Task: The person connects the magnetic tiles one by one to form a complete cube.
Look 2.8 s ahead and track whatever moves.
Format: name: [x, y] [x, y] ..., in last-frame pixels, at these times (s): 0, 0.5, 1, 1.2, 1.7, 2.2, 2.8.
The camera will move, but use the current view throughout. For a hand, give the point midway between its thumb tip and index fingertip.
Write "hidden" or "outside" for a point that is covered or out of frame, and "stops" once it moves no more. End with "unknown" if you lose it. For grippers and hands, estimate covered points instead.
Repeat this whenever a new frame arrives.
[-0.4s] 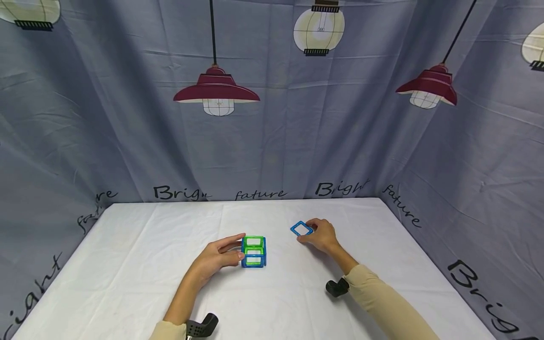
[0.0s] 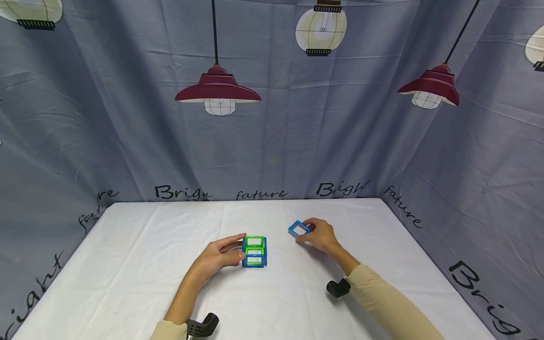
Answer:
blue square magnetic tile: [299, 230] [273, 231] [256, 240] stops
right hand: [307, 232] [281, 235] [264, 243] [262, 245] [261, 246] [262, 247] [267, 237]

